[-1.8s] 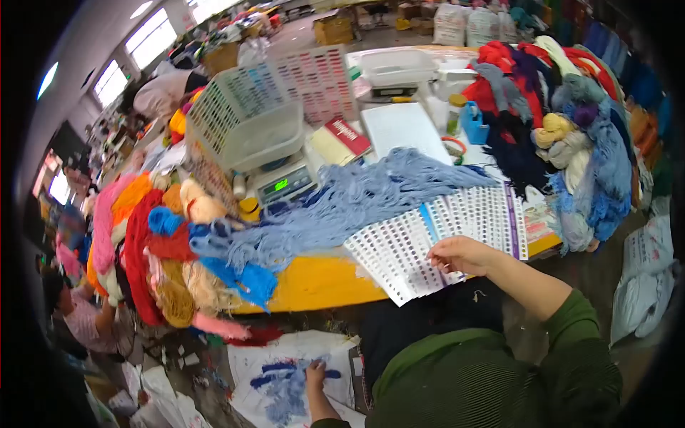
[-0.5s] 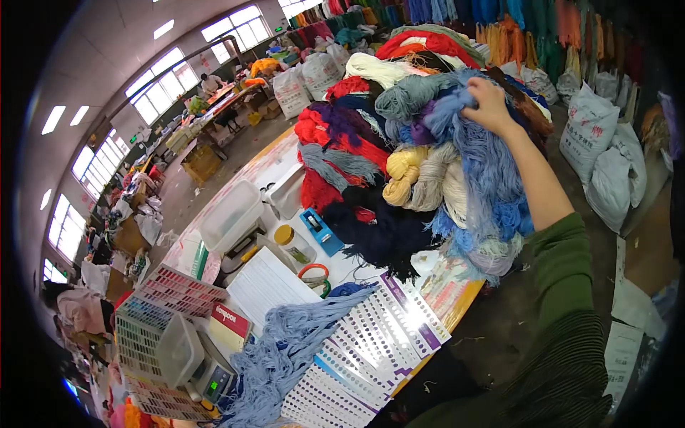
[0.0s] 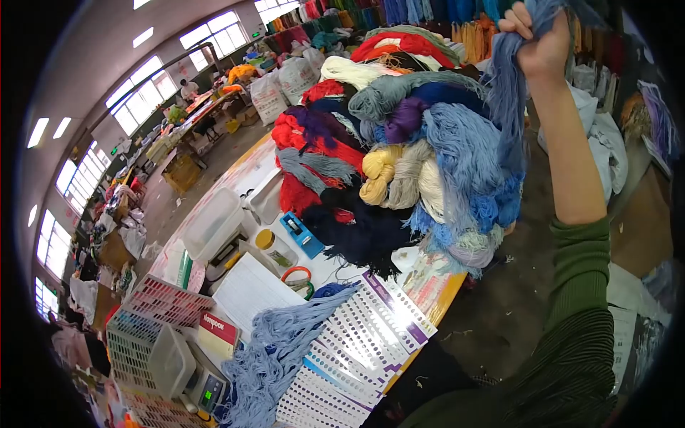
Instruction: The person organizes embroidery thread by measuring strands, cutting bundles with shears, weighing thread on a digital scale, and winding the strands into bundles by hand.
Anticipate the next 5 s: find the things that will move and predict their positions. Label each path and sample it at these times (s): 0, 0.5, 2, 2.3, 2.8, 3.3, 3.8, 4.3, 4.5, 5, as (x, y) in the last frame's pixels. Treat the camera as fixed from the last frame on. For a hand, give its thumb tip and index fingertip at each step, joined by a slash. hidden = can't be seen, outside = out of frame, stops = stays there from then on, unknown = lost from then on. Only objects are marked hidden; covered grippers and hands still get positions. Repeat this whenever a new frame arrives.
small light blue thread skein: hidden (488, 145) (426, 240) (422, 239) (422, 244) (433, 252) stops
large light blue thread hank: (462, 152) (462, 152) (462, 152) (462, 152) (462, 152) (462, 152) (462, 152) (444, 158) (441, 157) (349, 81)
purple thread skein: (405, 119) (405, 119) (405, 119) (405, 119) (405, 119) (405, 119) (405, 119) (405, 119) (405, 119) (464, 57)
grey-green thread skein: (391, 93) (391, 93) (391, 93) (391, 93) (391, 93) (391, 93) (391, 93) (379, 97) (378, 96) (509, 50)
navy thread skein: (449, 96) (449, 96) (449, 96) (449, 96) (449, 96) (449, 96) (449, 96) (449, 96) (449, 96) (479, 98)

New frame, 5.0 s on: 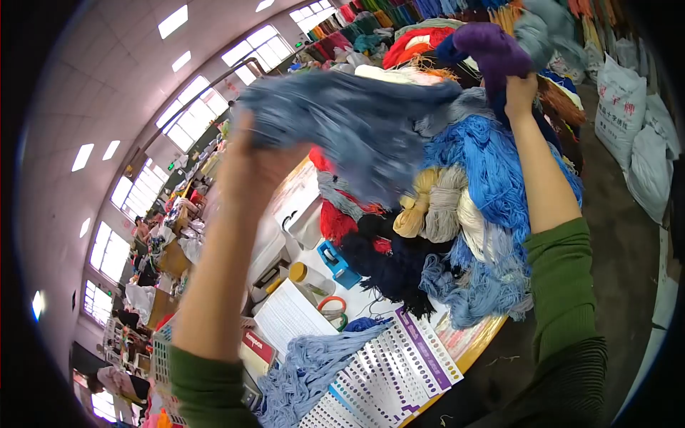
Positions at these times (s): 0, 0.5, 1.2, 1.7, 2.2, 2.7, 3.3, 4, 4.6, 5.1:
large light blue thread hank: (337, 118) (87, 353) hidden hidden hidden hidden outside outside outside outside
purple thread skein: (492, 51) (423, 114) (423, 162) stops
grey-green thread skein: (546, 32) (461, 56) (367, 168) stops
navy thread skein: (519, 107) (516, 117) hidden hidden hidden hidden hidden hidden (481, 113) (481, 113)
right hand: (505, 65)/(509, 62) (461, 109)/(461, 93) (308, 300)/(287, 283) unknown

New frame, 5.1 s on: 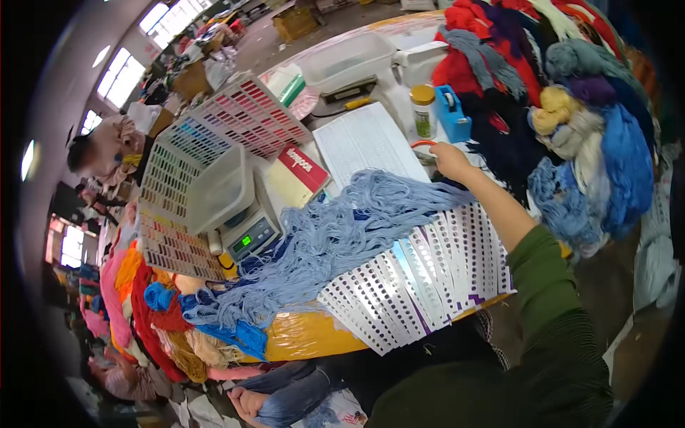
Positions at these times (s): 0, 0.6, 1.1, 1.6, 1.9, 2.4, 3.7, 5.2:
large light blue thread hank: (291, 394) (298, 403) (264, 420) (223, 412) (224, 417) (258, 411) (279, 410) (247, 413)
shears with red and green handles: (426, 153) (447, 145) (481, 203) (305, 419) (276, 419) (295, 411) (303, 410) (296, 416)
left hand: (231, 404)/(232, 382) (243, 402)/(239, 389) outside/(195, 411) (206, 395)/(183, 385) (220, 413)/(198, 395) (242, 403)/(257, 384) (274, 400)/(278, 396) (252, 403)/(248, 392)
right hand: (438, 161)/(435, 157) (451, 152)/(448, 138) (466, 239)/(467, 209) (306, 427)/outside (269, 427)/outside (293, 423)/(301, 422) (296, 419)/(306, 423) (294, 415)/(292, 423)

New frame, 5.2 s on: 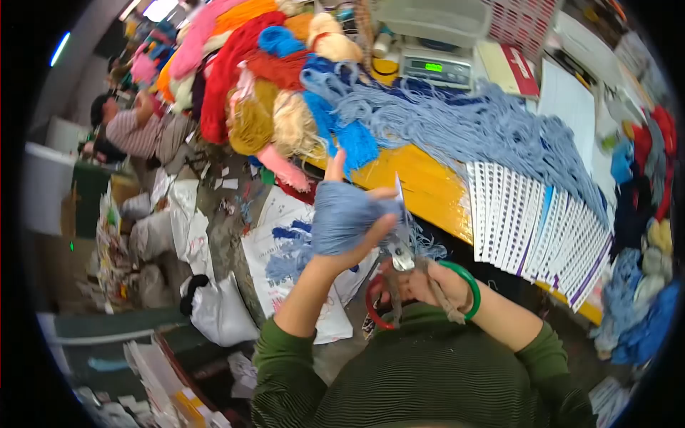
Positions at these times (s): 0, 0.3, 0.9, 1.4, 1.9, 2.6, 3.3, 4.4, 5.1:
large light blue thread hank: (353, 219) (378, 223) (420, 235) (427, 271) (434, 271) (373, 245) (392, 248) (306, 251) (316, 247)
shears with red and green handles: (405, 262) (411, 251) (488, 244) (491, 271) (499, 253) (459, 285) (464, 282) (413, 283) (394, 293)
left hand: (386, 210)/(388, 192) (340, 202)/(352, 208) (441, 235)/(449, 243) (494, 314)/(490, 310) (425, 282)/(461, 281) (318, 223)/(354, 192) (356, 224)/(379, 203) (246, 242)/(264, 202) (266, 233)/(275, 201)
right hand: (434, 260)/(383, 270) (424, 267)/(396, 263) (494, 241)/(476, 254) (485, 286)/(494, 282) (506, 301)/(484, 271) (456, 315)/(454, 287) (458, 306)/(455, 283) (404, 316)/(402, 278) (395, 326)/(392, 296)

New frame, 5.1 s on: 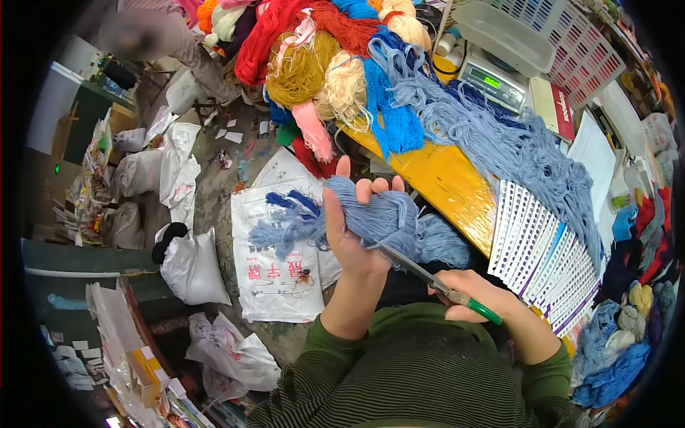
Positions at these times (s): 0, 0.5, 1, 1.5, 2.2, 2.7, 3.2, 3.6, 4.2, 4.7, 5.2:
large light blue thread hank: (383, 223) (411, 240) (436, 275) (437, 273) (447, 271) (449, 252) (453, 273) (314, 247) (387, 279) (404, 185) (359, 163)
shears with red and green handles: (444, 289) (521, 236) (489, 281) (487, 278) (521, 235) (607, 254) (605, 269) stops
left hand: (324, 193)/(347, 158) (462, 254)/(465, 265) (496, 324)/(495, 313) (496, 311)/(497, 306) (489, 321)/(481, 317) (388, 212)/(399, 220) (305, 180)/(360, 142) (118, 135)/(120, 123) (316, 210)/(364, 186) (357, 103)/(378, 123) (292, 64)/(309, 81)
right hand: (446, 323)/(434, 291) (524, 274)/(502, 249) (477, 282)/(486, 289) (476, 278)/(484, 291) (517, 247)/(519, 238) (609, 261)/(611, 252) (589, 220)/(590, 205) (415, 262)/(386, 287) (428, 349)/(386, 322) (434, 249)/(428, 229) (456, 242)/(463, 239)

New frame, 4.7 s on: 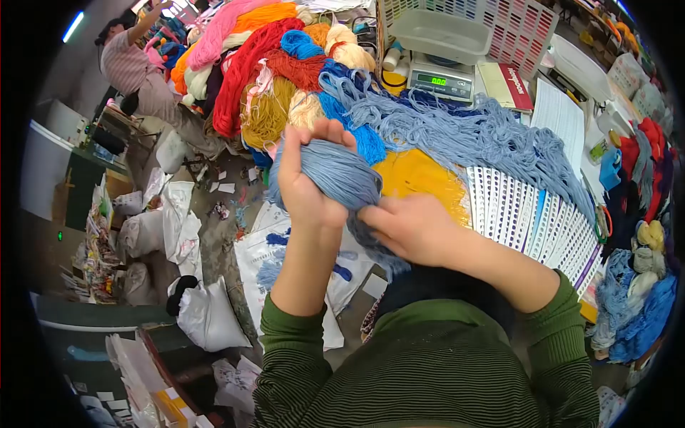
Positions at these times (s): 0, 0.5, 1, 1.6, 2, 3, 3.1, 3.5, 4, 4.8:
large light blue thread hank: (337, 182) (299, 173) (444, 256) (449, 272) (444, 270) (155, 164) (161, 154) (203, 76) (271, 36) (223, 94)
short light blue tie thread: hidden (382, 208) (505, 216) (470, 237) (461, 239) (426, 246) (426, 246) (426, 246) (426, 246) hidden
left hand: (285, 131)/(301, 140) (239, 115)/(251, 124) (499, 277)/(498, 269) (495, 309)/(507, 293) (495, 313)/(503, 300) unknown
right hand: (387, 233)/(375, 215) (413, 225)/(421, 222) (507, 221)/(506, 224) (466, 244)/(462, 243) (470, 252)/(471, 255) (384, 228)/(368, 195) (343, 210)/(332, 142) (314, 112)/(303, 92) (369, 206)/(372, 208) (291, 208)/(290, 203)

